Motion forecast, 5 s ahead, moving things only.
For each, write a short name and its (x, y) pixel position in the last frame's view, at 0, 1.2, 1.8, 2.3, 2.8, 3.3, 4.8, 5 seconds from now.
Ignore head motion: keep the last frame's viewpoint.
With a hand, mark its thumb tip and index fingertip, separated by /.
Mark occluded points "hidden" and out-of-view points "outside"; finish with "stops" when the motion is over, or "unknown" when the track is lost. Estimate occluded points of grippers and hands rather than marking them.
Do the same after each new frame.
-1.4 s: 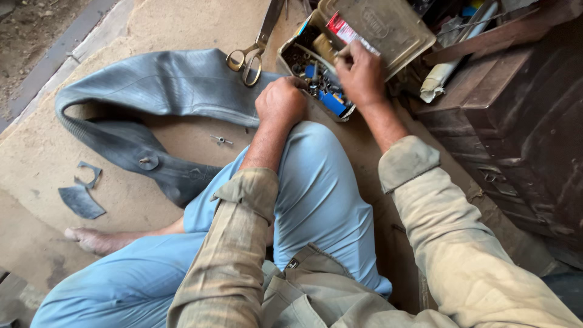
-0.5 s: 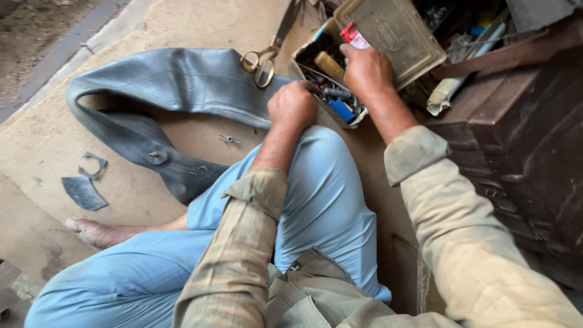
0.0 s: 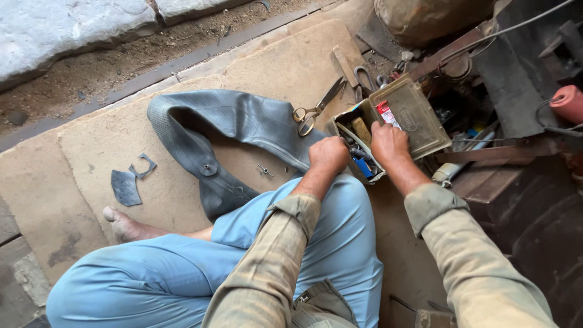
small silver wrench: hidden (232, 145) (241, 127) stops
metal washer: hidden (188, 150) (217, 154) (220, 162) stops
small metal nut: hidden (173, 159) hidden hidden (178, 163) (221, 150) (205, 172) (205, 170)
left hand: (340, 151)/(342, 150) (146, 137)/(179, 135) (161, 141)/(171, 144) (167, 147)/(172, 147) (157, 135)/(189, 135) (214, 168)/(201, 155) (220, 170)/(215, 152) (219, 170)/(215, 150)
right hand: (378, 135)/(378, 134) (211, 139)/(207, 134) (211, 156)/(210, 154) (213, 163)/(211, 159) (178, 170)/(174, 162) (220, 149)/(220, 143) (207, 172)/(209, 167) (209, 170)/(215, 164)

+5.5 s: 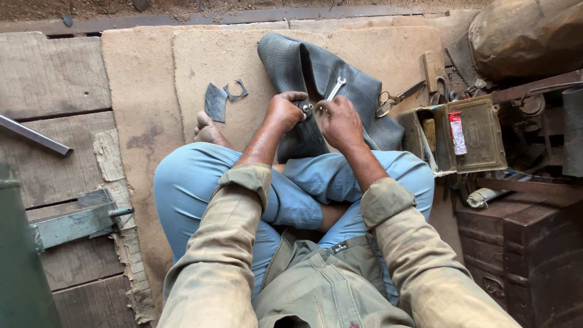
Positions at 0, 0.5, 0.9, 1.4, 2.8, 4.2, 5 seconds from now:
left hand: (305, 118)/(307, 98) (304, 117)/(306, 96) (303, 115)/(307, 95) (304, 114)/(307, 96) (302, 116)/(306, 97) (292, 108)/(296, 86) (306, 104)/(299, 109)
right hand: (322, 111)/(317, 101) (326, 119)/(314, 107) (322, 114)/(311, 100) (316, 112)/(309, 102) (306, 112)/(307, 105) (339, 85)/(340, 90) (336, 101)/(332, 96)

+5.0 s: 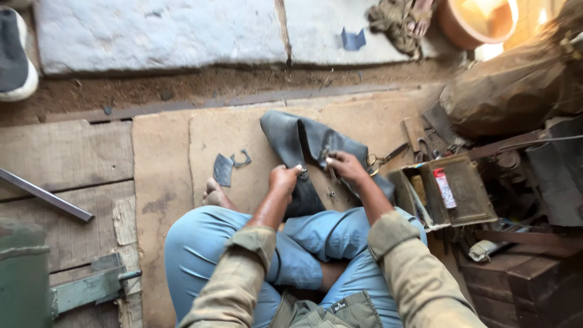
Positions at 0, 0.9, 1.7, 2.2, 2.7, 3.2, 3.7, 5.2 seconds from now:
small silver wrench: (329, 162) (316, 174) (307, 172) (306, 198) (315, 174) (312, 180) (313, 184) (308, 171)
right hand: (327, 163)/(323, 159) (319, 170)/(318, 164) (309, 166)/(312, 166) (313, 185)/(311, 190) (326, 167)/(317, 165) (321, 177)/(321, 174) (322, 181)/(321, 181) (318, 166)/(318, 165)

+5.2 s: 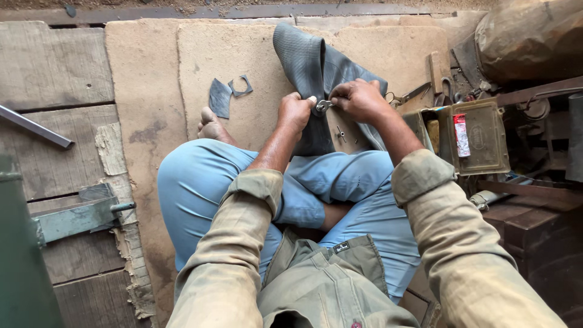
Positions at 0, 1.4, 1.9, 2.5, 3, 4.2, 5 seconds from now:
grey rubber inner tube: (322, 75) (321, 76) (325, 80) (319, 80) (310, 78) (320, 77) (320, 77)
small silver wrench: (331, 103) (329, 105) (326, 122) (333, 103) (320, 105) (334, 103) (329, 108)
left hand: (315, 99)/(312, 103) (313, 99)/(310, 105) (310, 99)/(305, 105) (311, 112)/(310, 103) (312, 111)/(310, 103) (316, 117)/(310, 112) (315, 117)/(313, 108)
right hand: (334, 100)/(333, 100) (328, 103)/(331, 102) (326, 122)/(323, 129) (335, 104)/(333, 99) (324, 98)/(324, 102) (340, 100)/(337, 98) (330, 108)/(335, 106)

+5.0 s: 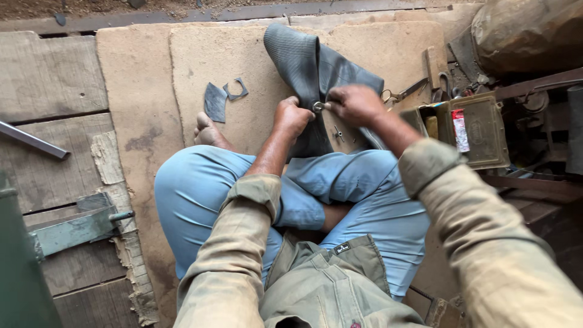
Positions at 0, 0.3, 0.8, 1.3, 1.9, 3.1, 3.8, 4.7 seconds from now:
grey rubber inner tube: (316, 76) (319, 75) (314, 73) (312, 74) (320, 87) (305, 74) (309, 76) (321, 81)
small silver wrench: (326, 107) (314, 129) (326, 98) (322, 102) (315, 131) (316, 102) (319, 105) (319, 113)
right hand: (327, 106)/(332, 105) (316, 117)/(313, 123) (333, 97)/(332, 97) (328, 101)/(325, 98) (315, 127)/(312, 134) (319, 96)/(321, 98) (325, 103)/(322, 101) (317, 115)/(316, 116)

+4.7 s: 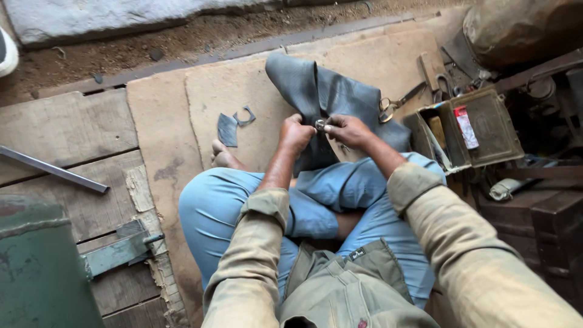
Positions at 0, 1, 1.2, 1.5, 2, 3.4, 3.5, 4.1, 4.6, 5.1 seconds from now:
grey rubber inner tube: (323, 97) (310, 101) (304, 98) (307, 85) (309, 96) (319, 100) stops
small silver wrench: (326, 127) (320, 119) (319, 119) (318, 119) (317, 118) (332, 122) (329, 123) (318, 128) (313, 133) (331, 121)
left hand: (313, 129)/(312, 122) (312, 127)/(310, 123) (314, 127)/(310, 127) (311, 127)/(310, 126) (311, 127)/(311, 122) (307, 115)/(305, 122) (305, 116)/(304, 123) (304, 116)/(305, 120) (306, 116)/(304, 124) (310, 127)/(309, 122)
right hand: (324, 129)/(324, 131) (326, 112)/(326, 115) (319, 115)/(324, 114) (318, 122)/(322, 117) (325, 114)/(327, 112) (337, 127)/(336, 125) (334, 127)/(333, 126) (318, 126)/(323, 132) (312, 133)/(309, 143) (334, 122)/(335, 123)

